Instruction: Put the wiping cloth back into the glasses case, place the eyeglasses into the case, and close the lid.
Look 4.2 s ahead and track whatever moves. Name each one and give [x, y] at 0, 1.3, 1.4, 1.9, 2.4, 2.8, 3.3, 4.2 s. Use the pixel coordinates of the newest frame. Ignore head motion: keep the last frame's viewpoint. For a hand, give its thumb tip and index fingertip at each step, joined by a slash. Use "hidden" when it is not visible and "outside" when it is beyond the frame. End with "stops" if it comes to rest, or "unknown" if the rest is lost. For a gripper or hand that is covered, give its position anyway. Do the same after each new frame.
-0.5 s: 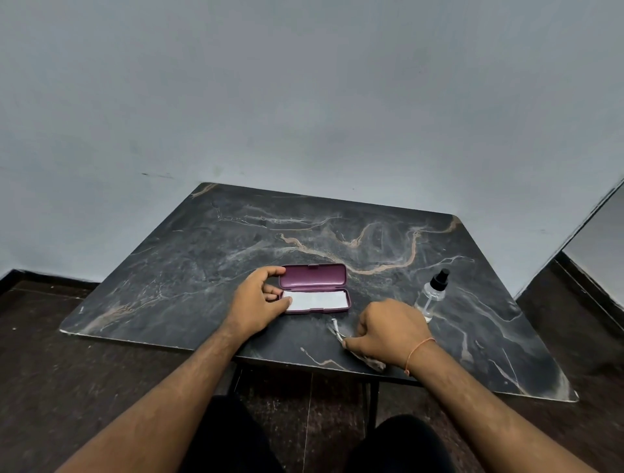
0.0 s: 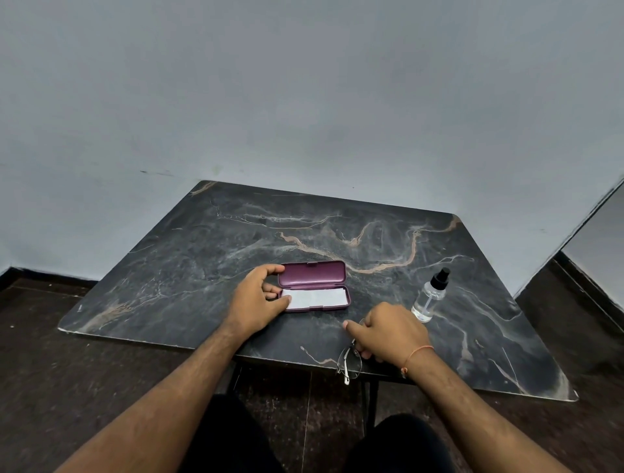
purple glasses case: [314, 287] [325, 295] [324, 293] [325, 294] [324, 296] [328, 302] [329, 303] [337, 308]
thin-framed eyeglasses: [352, 359] [330, 295] [327, 293] [318, 303] [321, 301] hidden hidden hidden
left hand: [289, 297]/[282, 268] [311, 318]/[300, 274] [311, 318]/[300, 274] [312, 317]/[301, 275] [309, 313]/[295, 284] [309, 312]/[299, 278] [299, 302]/[303, 293] [320, 320]/[316, 285]
right hand: [347, 320]/[366, 349] [339, 287]/[335, 289] [334, 285]/[333, 286] [323, 294]/[328, 296] [342, 298]/[345, 289] [349, 312]/[354, 296] [350, 314]/[351, 300] [358, 324]/[365, 296]

